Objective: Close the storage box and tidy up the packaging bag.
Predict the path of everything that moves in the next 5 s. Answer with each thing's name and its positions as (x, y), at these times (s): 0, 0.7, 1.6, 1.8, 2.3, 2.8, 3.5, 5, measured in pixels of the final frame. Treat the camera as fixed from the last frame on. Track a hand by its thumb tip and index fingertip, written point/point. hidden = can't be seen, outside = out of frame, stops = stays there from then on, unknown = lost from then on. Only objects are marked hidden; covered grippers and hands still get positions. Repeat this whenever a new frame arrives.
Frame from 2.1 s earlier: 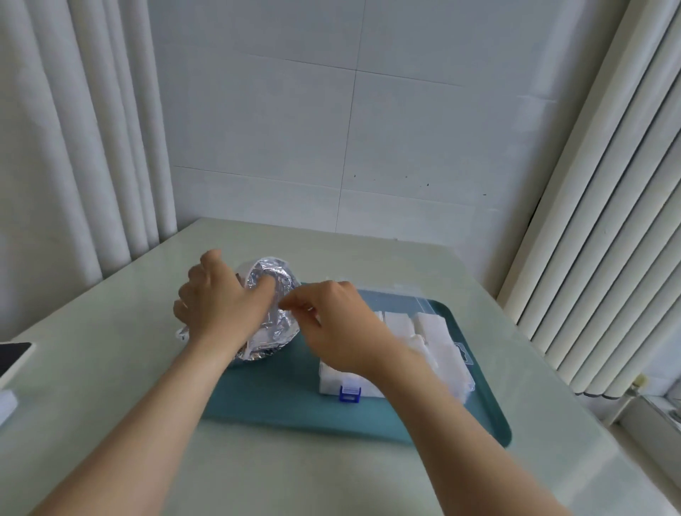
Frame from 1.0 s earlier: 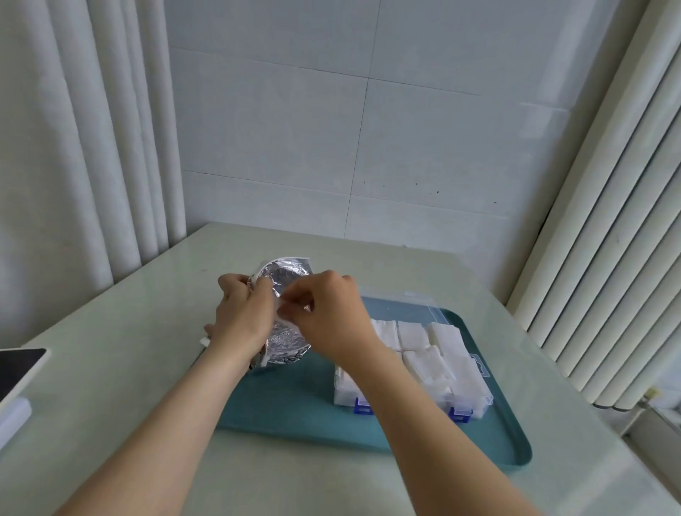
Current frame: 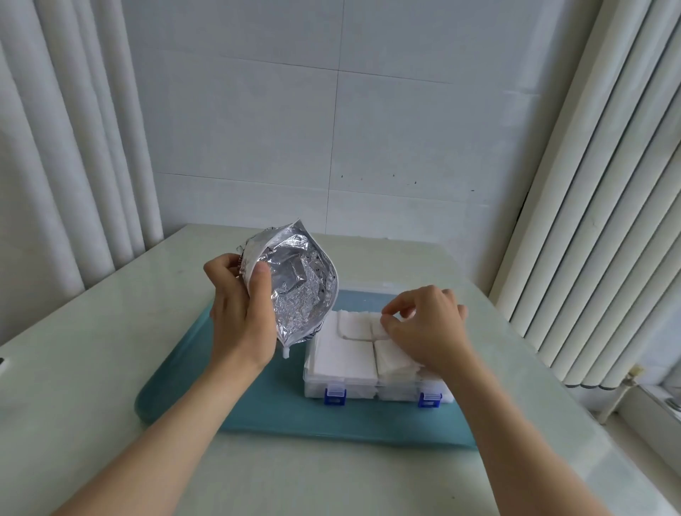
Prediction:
silver foil packaging bag: (291, 283) (315, 300) (279, 313) (293, 286) (365, 242) (366, 259) stops
clear storage box with blue latches: (378, 357) (378, 357) (378, 357) (378, 357) (378, 357) (374, 345) (351, 355) (355, 348)
white square pad: (383, 326) hidden hidden hidden (371, 314) (371, 314) (371, 314) hidden
left hand: (261, 266)/(248, 270) (256, 250)/(293, 230) (212, 236)/(217, 245) (226, 246)/(222, 234) (312, 295)/(323, 297) (322, 293)/(314, 323) (290, 292)/(290, 282) (329, 340)/(308, 348)
right hand: (389, 311)/(384, 313) (381, 271)/(376, 261) (373, 284)/(349, 268) (380, 285)/(366, 264) (409, 267)/(409, 257) (416, 280)/(414, 269) (416, 308)/(409, 286) (397, 359)/(379, 355)

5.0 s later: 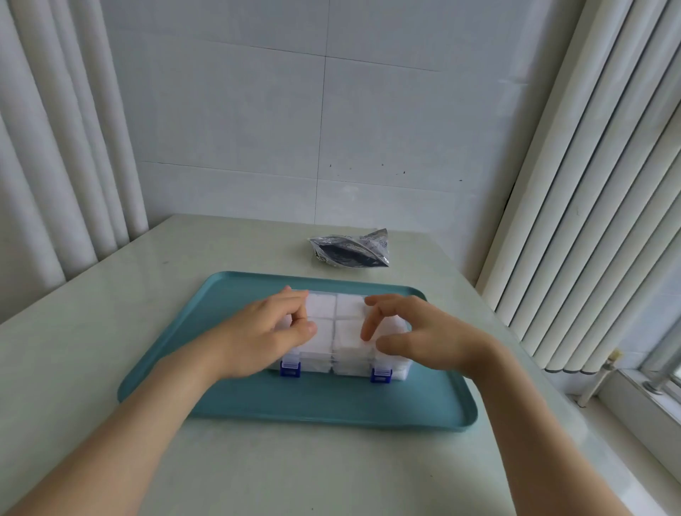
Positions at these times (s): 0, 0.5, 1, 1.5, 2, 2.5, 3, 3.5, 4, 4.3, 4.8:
silver foil packaging bag: (351, 250) (351, 250) (351, 250) (351, 250) (351, 250) (351, 250) (344, 245) (331, 248) (314, 246) (307, 238) (313, 236)
clear storage box with blue latches: (338, 335) (335, 326) (333, 324) (332, 324) (334, 319) (353, 320) (349, 324) stops
left hand: (313, 327)/(293, 336) (318, 363)/(294, 336) (307, 359)/(296, 330) (309, 345)/(308, 322) (322, 342)/(314, 313) (330, 323)/(327, 327) (309, 258)/(318, 249) (295, 267)/(307, 265) (286, 245)/(292, 248) (277, 244)/(290, 245) (271, 230)/(283, 244)
right hand: (380, 346)/(362, 342) (375, 338)/(351, 313) (363, 361)/(346, 311) (368, 345)/(348, 301) (364, 348)/(361, 312) (389, 308)/(384, 309) (371, 266)/(363, 269) (362, 260)/(354, 265) (349, 265)/(327, 230) (327, 254)/(310, 249) (334, 264)/(316, 249)

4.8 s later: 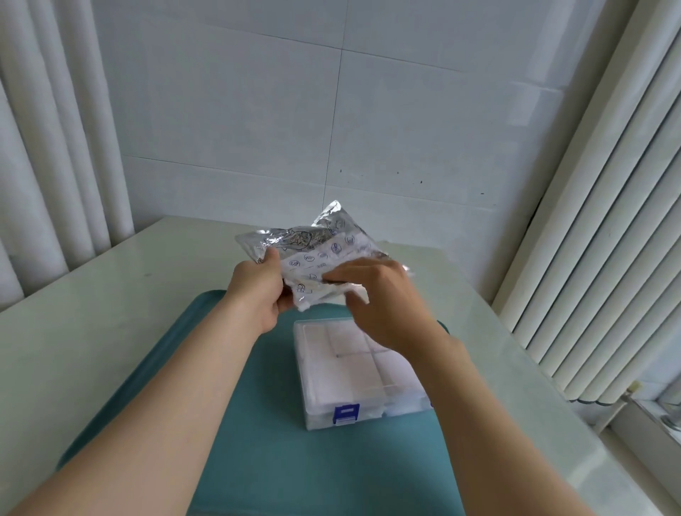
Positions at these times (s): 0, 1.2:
silver foil packaging bag: (321, 257) (347, 286)
left hand: (271, 247)/(285, 264) (297, 290)/(315, 295)
right hand: (345, 293)/(325, 274) (397, 303)/(374, 279)

